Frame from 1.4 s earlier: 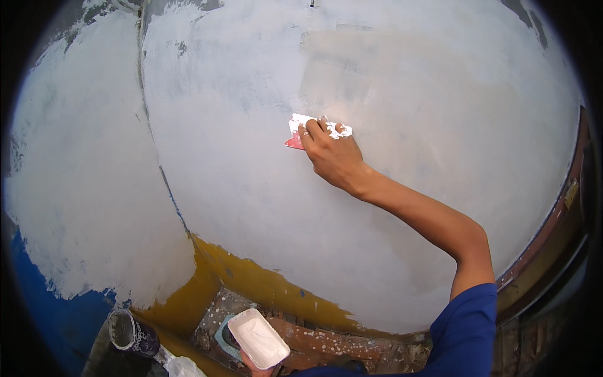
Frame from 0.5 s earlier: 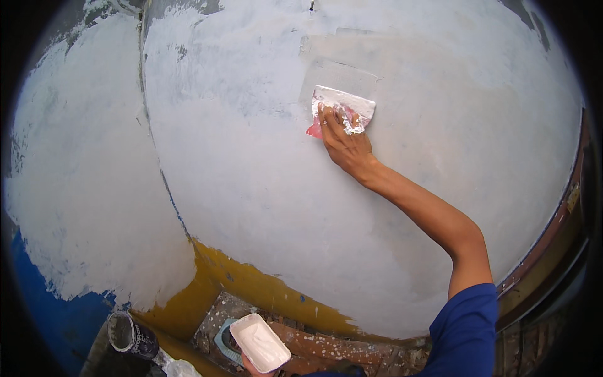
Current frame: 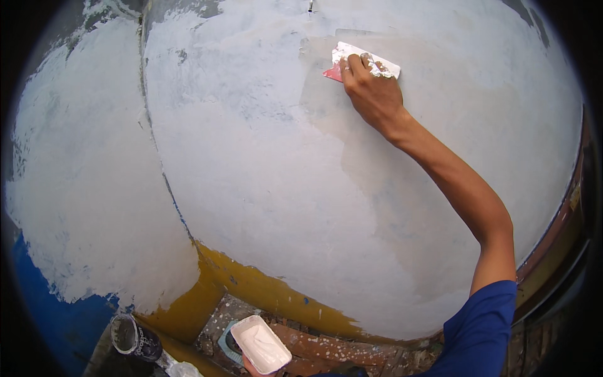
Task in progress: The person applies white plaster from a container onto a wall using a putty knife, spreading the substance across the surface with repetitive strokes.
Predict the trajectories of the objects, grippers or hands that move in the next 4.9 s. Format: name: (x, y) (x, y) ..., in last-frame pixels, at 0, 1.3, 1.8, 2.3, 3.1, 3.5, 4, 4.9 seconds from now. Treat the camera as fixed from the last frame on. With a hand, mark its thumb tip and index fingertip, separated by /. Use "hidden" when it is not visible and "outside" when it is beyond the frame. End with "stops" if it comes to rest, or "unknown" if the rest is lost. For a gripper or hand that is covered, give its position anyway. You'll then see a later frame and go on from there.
red plaster-coated putty knife: (363, 65) (353, 109) (373, 115) (378, 77) (325, 146) (333, 143) (348, 91) (299, 141)
left hand: (249, 346)/(257, 333) (241, 356)/(253, 340) (247, 352)/(255, 335) (246, 349)/(256, 334) (246, 354)/(256, 338) (248, 349)/(255, 334) (243, 351)/(246, 336) (244, 353)/(254, 336)
right hand: (358, 84)/(352, 74) (353, 123)/(344, 112) (370, 135)/(356, 115) (373, 93)/(368, 85) (324, 152)/(310, 139) (332, 156)/(316, 141) (335, 109)/(329, 95) (303, 147)/(288, 136)

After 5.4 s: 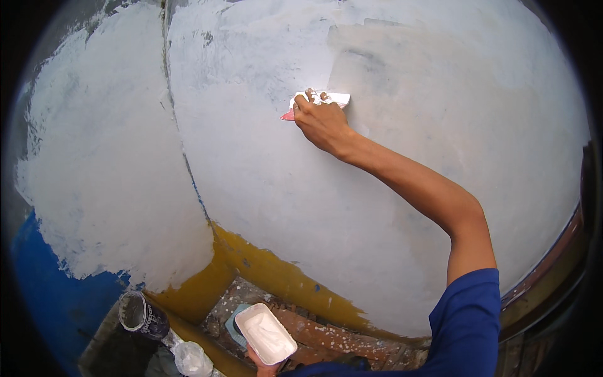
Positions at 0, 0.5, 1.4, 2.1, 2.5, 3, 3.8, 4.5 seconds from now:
red plaster-coated putty knife: (317, 104) (361, 106) (388, 29) (390, 49) (355, 102) (349, 124) (380, 51) (416, 11)
left hand: (246, 341)/(259, 326) (246, 340)/(258, 326) (249, 336)/(261, 322) (249, 336)/(262, 322) (254, 339)/(262, 322) (255, 339)/(265, 322) (259, 336)/(263, 322) (273, 339)/(263, 324)
right hand: (312, 107)/(311, 102) (360, 121)/(345, 103) (376, 49)/(370, 40) (378, 67)/(373, 58) (358, 122)/(345, 103) (343, 135)/(336, 122) (383, 60)/(372, 45) (399, 27)/(394, 16)

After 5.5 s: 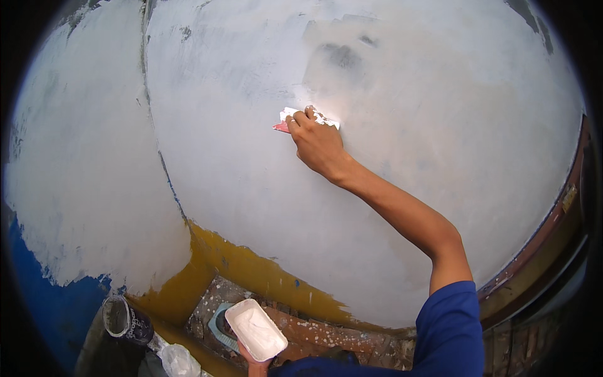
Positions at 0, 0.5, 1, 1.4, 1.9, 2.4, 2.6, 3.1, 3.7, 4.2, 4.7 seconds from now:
red plaster-coated putty knife: (307, 121) (267, 299) (247, 322) (255, 319) (309, 230) (358, 45) (324, 90) (377, 29) (320, 96) (316, 132) (359, 64)
white rectangular plaster container: (256, 330) (257, 317) (255, 328) (257, 324) (262, 323) (260, 317) (259, 318) (257, 322) (257, 326) (246, 332) (256, 326)
left hand: (241, 336)/(249, 319) (233, 326)/(248, 309) (236, 336)/(244, 321) (237, 333)/(248, 317) (243, 327)/(255, 312) (240, 321)/(252, 308) unknown
right hand: (304, 133)/(295, 120) (267, 293)/(265, 290) (251, 326)/(254, 323) (260, 319)/(258, 316) (327, 228)/(317, 219) (355, 68)/(344, 52) (332, 101)/(318, 86) (374, 44)/(372, 41) (315, 117)/(313, 106) (320, 140)/(315, 133) (359, 83)/(353, 72)

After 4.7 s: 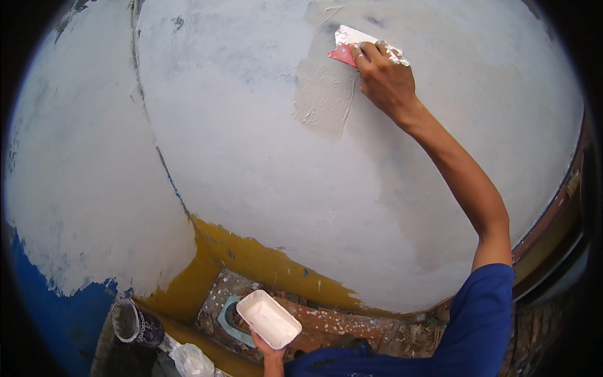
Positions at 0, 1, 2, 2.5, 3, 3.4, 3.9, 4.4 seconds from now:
red plaster-coated putty knife: (366, 48) (364, 17) (366, 22) (367, 24) outside (345, 104) (341, 58) (335, 92)
right hand: (366, 67)/(360, 57) (367, 33)/(353, 16) outside (365, 45)/(354, 33) (403, 11)/outside (355, 108)/(342, 99) (350, 68)/(335, 54) (338, 108)/(323, 91)

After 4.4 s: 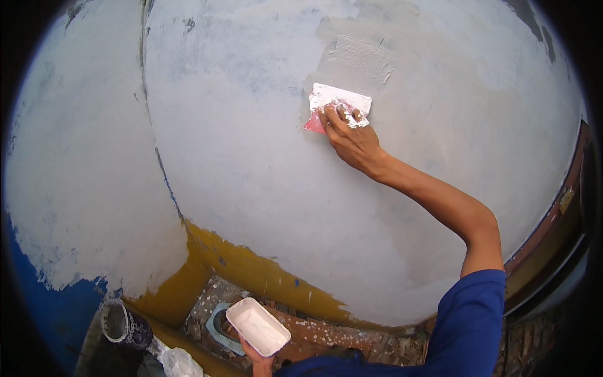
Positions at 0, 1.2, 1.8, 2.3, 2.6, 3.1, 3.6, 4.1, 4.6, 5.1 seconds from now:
red plaster-coated putty knife: (337, 107) hidden (374, 39) (418, 13) (346, 106) (325, 116) (305, 126) (419, 21) (353, 73) (402, 51)
right hand: (339, 124)/(326, 106) (398, 10)/(395, 2) (376, 70)/(364, 47) (411, 26)/(402, 12) (348, 124)/(336, 109) (412, 8)/outside (313, 137)/(298, 125) (418, 31)/(409, 16) (355, 98)/(340, 78) (396, 64)/(387, 49)

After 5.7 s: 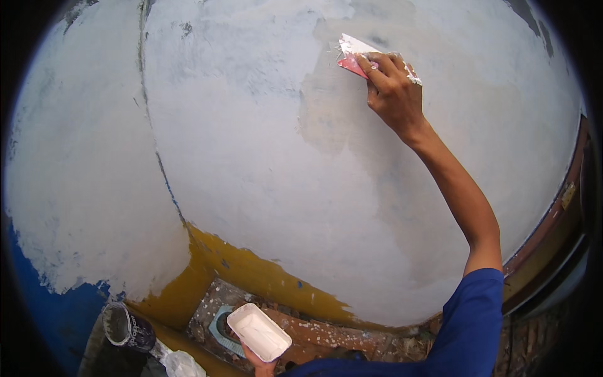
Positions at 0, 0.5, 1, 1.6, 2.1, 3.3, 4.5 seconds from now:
red plaster-coated putty knife: (373, 59) (409, 28) (313, 117) (362, 73) (382, 13) (355, 87) (346, 186)
right hand: (372, 82)/(358, 64) (413, 39)/(403, 24) (315, 124)/(304, 112) (367, 88)/(354, 74) (375, 12)/(372, 9) (355, 107)/(339, 90) (352, 198)/(335, 188)

